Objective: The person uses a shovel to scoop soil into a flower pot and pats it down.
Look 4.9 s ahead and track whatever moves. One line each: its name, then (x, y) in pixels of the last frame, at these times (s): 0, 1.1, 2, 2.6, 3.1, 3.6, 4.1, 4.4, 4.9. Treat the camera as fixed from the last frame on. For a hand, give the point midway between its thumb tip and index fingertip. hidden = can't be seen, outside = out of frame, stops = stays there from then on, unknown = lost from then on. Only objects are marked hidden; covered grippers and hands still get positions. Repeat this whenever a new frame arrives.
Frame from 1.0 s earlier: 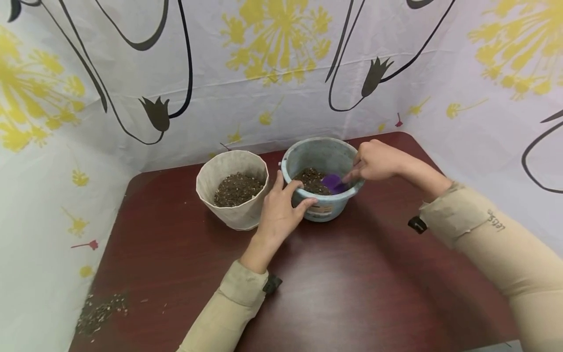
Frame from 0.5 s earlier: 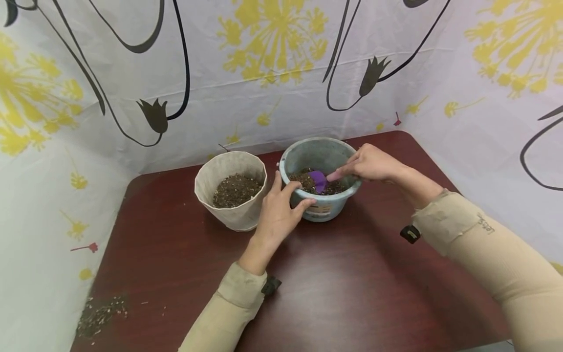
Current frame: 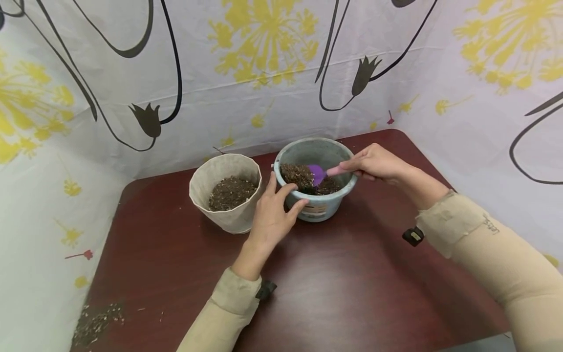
purple shovel with pink handle: (324, 174) (345, 169) (334, 158) (307, 155) (281, 159) (266, 161) (249, 172) (252, 163) (253, 161)
left hand: (308, 194) (306, 194) (294, 183) (264, 190) (245, 195) (226, 203) (222, 207) (221, 208) (222, 203)
right hand: (342, 168) (366, 165) (361, 159) (332, 154) (299, 155) (278, 158) (260, 169) (264, 164) (272, 164)

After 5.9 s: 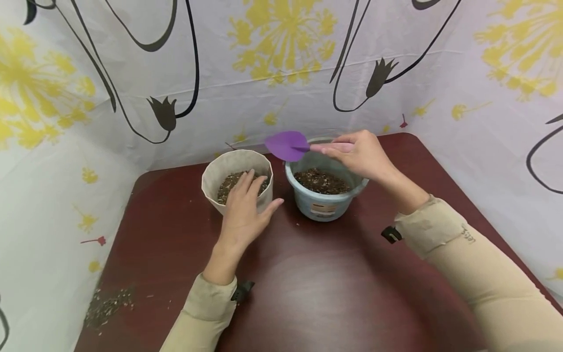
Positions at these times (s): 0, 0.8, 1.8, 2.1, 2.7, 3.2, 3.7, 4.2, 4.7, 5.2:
purple shovel with pink handle: (309, 147) (348, 147) (334, 174) (344, 168) (335, 180) (336, 176) (340, 171) (349, 169) (351, 166) (344, 159)
left hand: (278, 189) (312, 189) (315, 190) (315, 191) (314, 191) (315, 191) (315, 191) (315, 191) (315, 191) (306, 184)
right hand: (331, 148) (363, 147) (349, 174) (356, 169) (347, 175) (351, 170) (361, 169) (371, 169) (376, 168) (373, 159)

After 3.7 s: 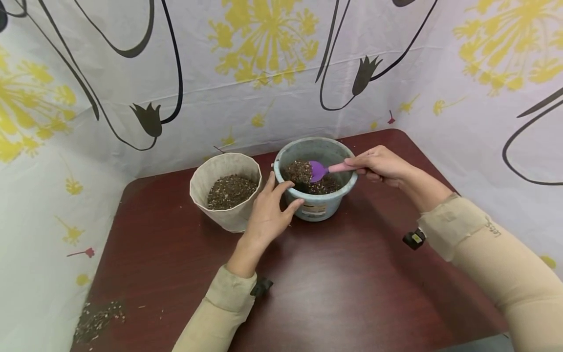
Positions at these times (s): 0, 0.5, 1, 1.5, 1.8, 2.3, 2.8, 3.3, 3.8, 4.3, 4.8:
purple shovel with pink handle: (327, 170) (337, 168) (338, 165) (331, 158) (321, 157) (300, 159) (274, 161) (266, 159) (261, 160) (263, 161) (246, 185)
left hand: (303, 191) (304, 191) (303, 191) (293, 185) (280, 187) (260, 191) (235, 197) (229, 198) (228, 198) (228, 199) (227, 209)
right hand: (348, 168) (358, 167) (363, 166) (359, 158) (340, 152) (322, 157) (290, 156) (278, 155) (279, 163) (280, 160) (263, 178)

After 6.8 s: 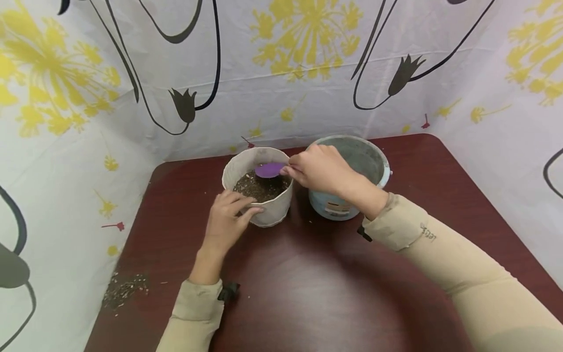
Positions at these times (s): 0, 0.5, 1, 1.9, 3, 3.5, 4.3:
purple shovel with pink handle: (283, 169) (276, 180) (280, 178) (275, 184) (282, 171) stops
left hand: (265, 206) (267, 205) (270, 204) (272, 204) (276, 201) (269, 200) (267, 199)

